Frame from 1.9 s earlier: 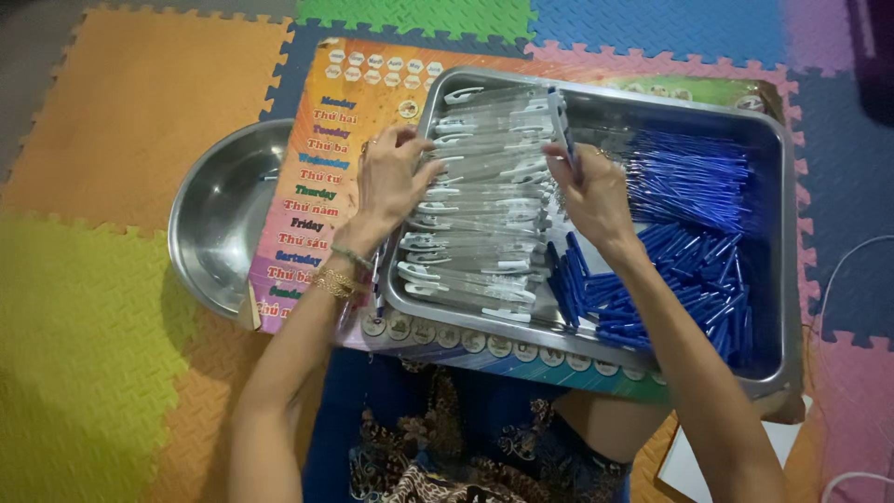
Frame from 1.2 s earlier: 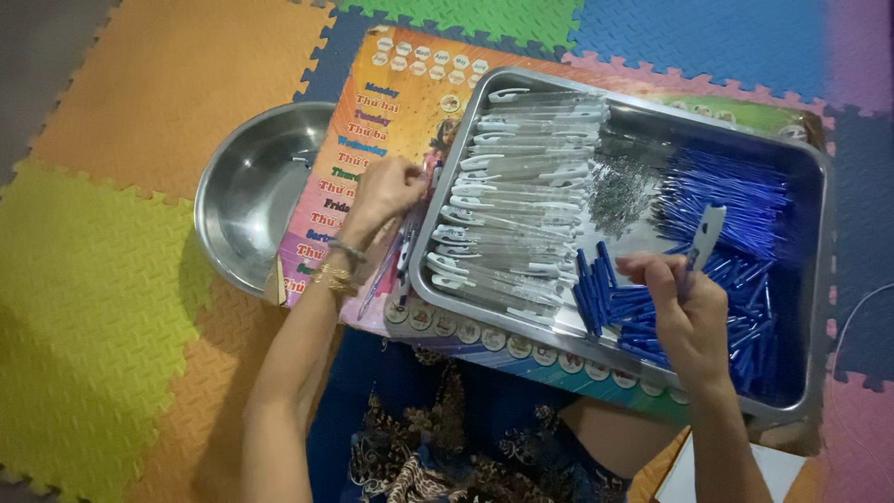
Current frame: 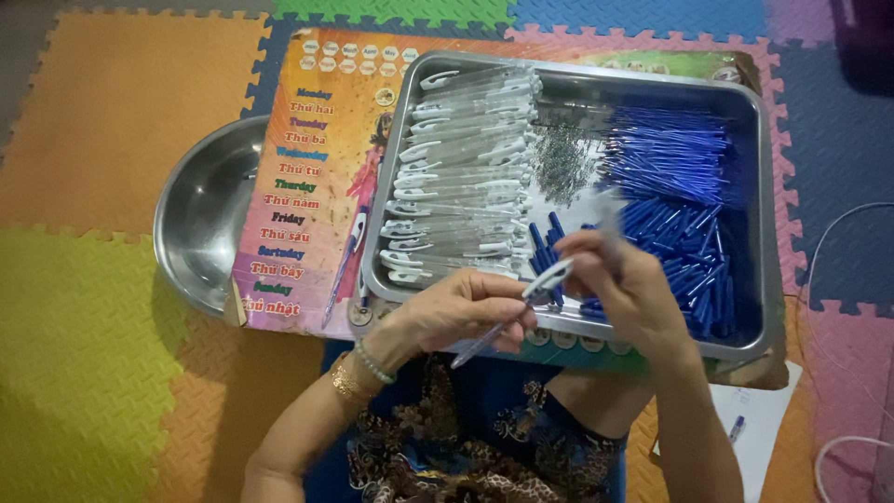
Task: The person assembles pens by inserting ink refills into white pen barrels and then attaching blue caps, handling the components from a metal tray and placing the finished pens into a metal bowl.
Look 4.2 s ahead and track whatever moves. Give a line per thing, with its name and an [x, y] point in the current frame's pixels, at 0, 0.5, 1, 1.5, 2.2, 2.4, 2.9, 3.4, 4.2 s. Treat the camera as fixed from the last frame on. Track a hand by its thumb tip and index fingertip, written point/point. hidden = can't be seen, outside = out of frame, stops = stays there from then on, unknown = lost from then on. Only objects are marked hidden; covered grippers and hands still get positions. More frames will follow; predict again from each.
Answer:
clear pen with white clip and blue button: [612, 245] [655, 312] [652, 320] [648, 328] [652, 342] [631, 386] [664, 311] [629, 239] [592, 239]
blue plastic pen cap: [573, 263] hidden hidden hidden hidden hidden [577, 269] [586, 277] hidden
left hand: [519, 309]/[541, 298] [525, 306]/[550, 282] [532, 311]/[556, 279] [531, 313]/[558, 286] [530, 314]/[543, 278] [529, 311]/[541, 275] [536, 293]/[562, 277] [539, 302]/[568, 284] [515, 294]/[540, 285]
right hand: [574, 256]/[556, 252] [577, 295]/[582, 295] [571, 293]/[586, 301] [578, 302]/[593, 309] [564, 297]/[577, 310] [551, 313]/[567, 324] [615, 269]/[588, 257] [594, 254]/[588, 278] [572, 256]/[587, 263]

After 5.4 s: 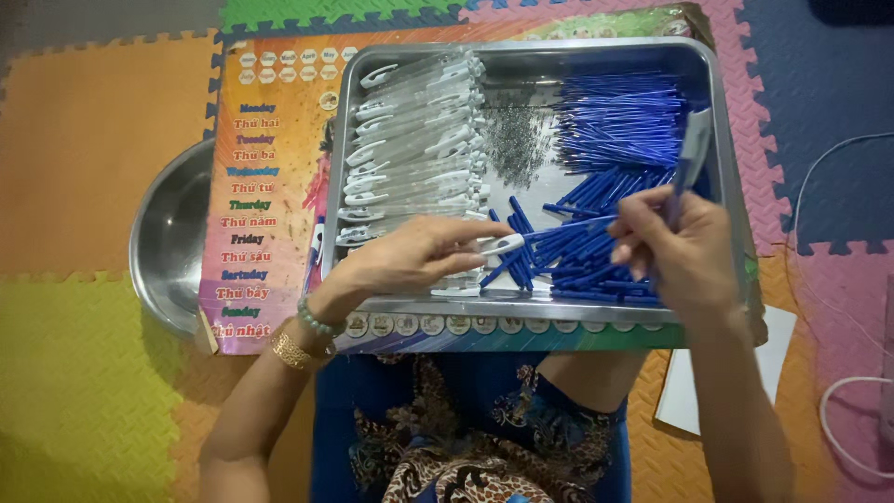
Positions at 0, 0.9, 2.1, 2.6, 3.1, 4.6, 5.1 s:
clear pen with white clip and blue button: [682, 182] [745, 129] hidden hidden hidden hidden hidden
clear pen barrel with white clip: [461, 254] [512, 182] hidden [460, 130] hidden hidden hidden
clear pen barrel with white clip: [314, 263] [314, 263] [314, 263] [314, 263] hidden hidden [348, 237]
thin blue ink refill: [570, 228] [625, 168] hidden hidden hidden hidden hidden
left hand: [486, 262]/[515, 233] [534, 188]/[529, 193] unknown
right hand: [625, 205]/[623, 217] [681, 145]/[675, 161] unknown

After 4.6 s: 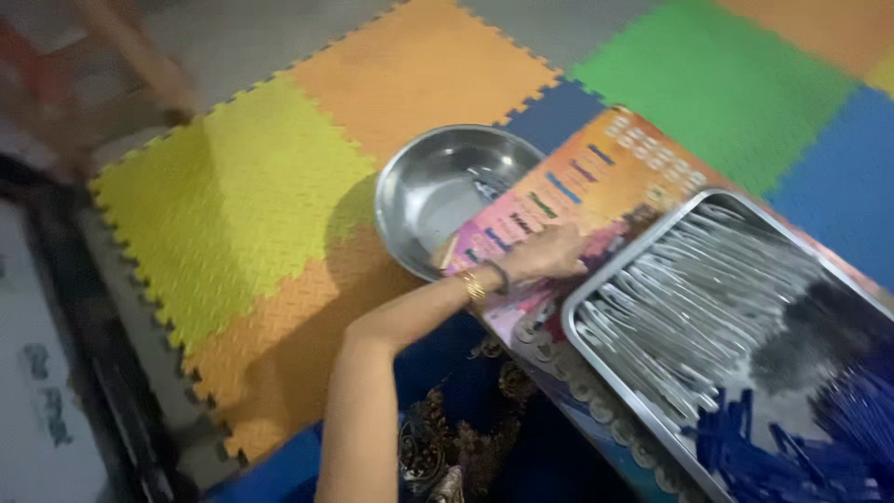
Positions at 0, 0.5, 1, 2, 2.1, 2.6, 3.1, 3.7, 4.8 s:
clear pen with white clip and blue button: hidden hidden hidden outside outside outside outside outside [762, 459]
clear pen barrel with white clip: hidden [542, 277] [540, 254] [706, 428] [700, 428] [693, 436] [696, 441] [684, 442] [676, 452]
blue plastic pen cap: hidden hidden hidden [739, 367] [746, 374] [740, 384] [743, 393] [747, 392] [767, 464]
left hand: [586, 273]/[578, 256] [571, 278]/[568, 267] [579, 249]/[581, 236] [681, 394]/[707, 391] [682, 400]/[704, 403] [680, 411]/[695, 416] [682, 422]/[696, 423] [687, 418]/[692, 416] [683, 447]/[707, 451]

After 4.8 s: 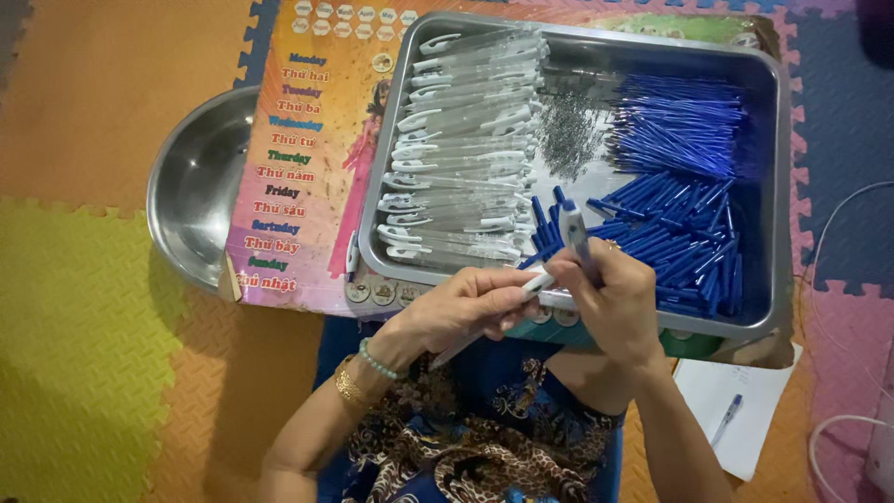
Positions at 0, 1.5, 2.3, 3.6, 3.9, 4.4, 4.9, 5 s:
clear pen with white clip and blue button: [580, 251] [742, 205] [667, 216] [758, 100] [756, 105] [612, 194] [591, 198] [591, 198]
clear pen barrel with white clip: [492, 319] [482, 298] [496, 295] [502, 310] [499, 304] [515, 251] hidden hidden
thin blue ink refill: hidden [572, 261] [580, 257] [688, 139] hidden hidden hidden hidden
left hand: [521, 290]/[548, 273] [510, 290]/[542, 272] [526, 281]/[556, 265] [539, 287]/[567, 270] [535, 279]/[562, 253] [548, 258]/[556, 235] [540, 249]/[546, 238] [543, 244]/[547, 234]
right hand: [554, 257]/[559, 271] [712, 208]/[695, 255] [621, 239]/[613, 231] [723, 121]/[726, 121] [735, 131]/[766, 105] [598, 214]/[568, 219] [573, 208]/[550, 225] [573, 211]/[552, 227]

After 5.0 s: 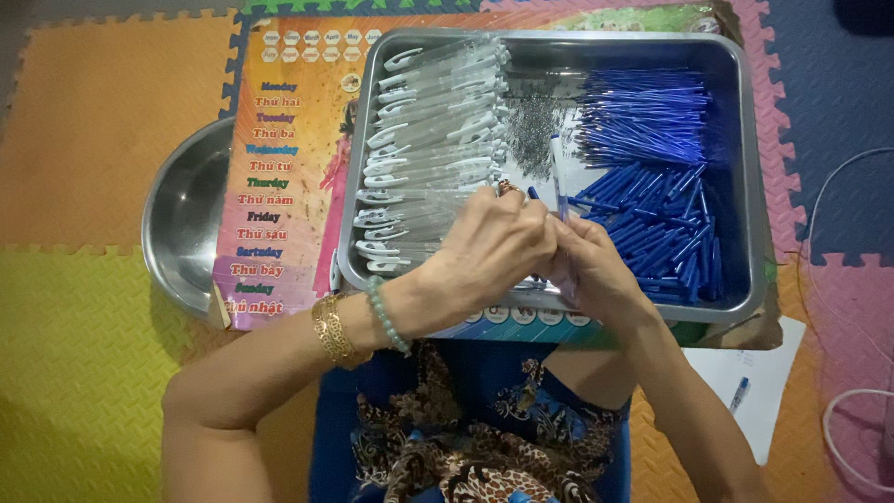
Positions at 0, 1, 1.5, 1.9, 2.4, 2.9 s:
clear pen with white clip and blue button: [562, 196] [622, 178] [607, 165] [581, 126] [566, 128] [561, 126]
clear pen barrel with white clip: hidden [400, 80] [427, 76] [443, 77] hidden hidden
left hand: [521, 245]/[524, 234] [372, 46]/[344, 33] [406, 58]/[386, 68] [407, 80]/[404, 78] [425, 89]/[428, 74] [477, 80]/[466, 46]
right hand: [545, 210]/[527, 227] [593, 206]/[584, 207] [581, 199]/[572, 199] [566, 151]/[564, 152] [558, 158]/[554, 146] [558, 152]/[557, 149]

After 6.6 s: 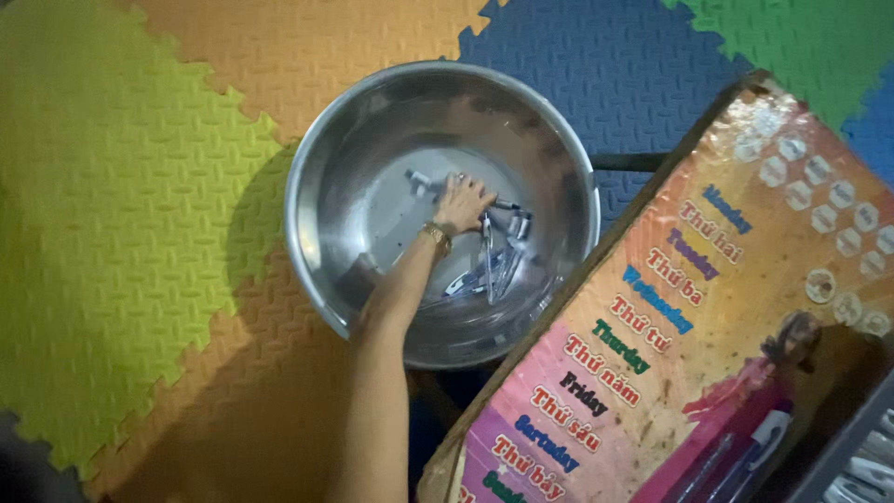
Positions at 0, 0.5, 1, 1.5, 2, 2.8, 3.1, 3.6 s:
clear pen with white clip and blue button: hidden hidden outside outside outside [800, 352] [789, 348] outside
bunch of assembled pens: [472, 204] [443, 225] [438, 251] [603, 400] [622, 434] [621, 451] [620, 456] outside
left hand: [481, 226]/[495, 197] [453, 234]/[451, 217] [482, 237]/[461, 235] [667, 413]/[649, 373] [716, 461]/[678, 371] [722, 437]/[668, 387] [725, 443]/[692, 367] outside/[855, 500]

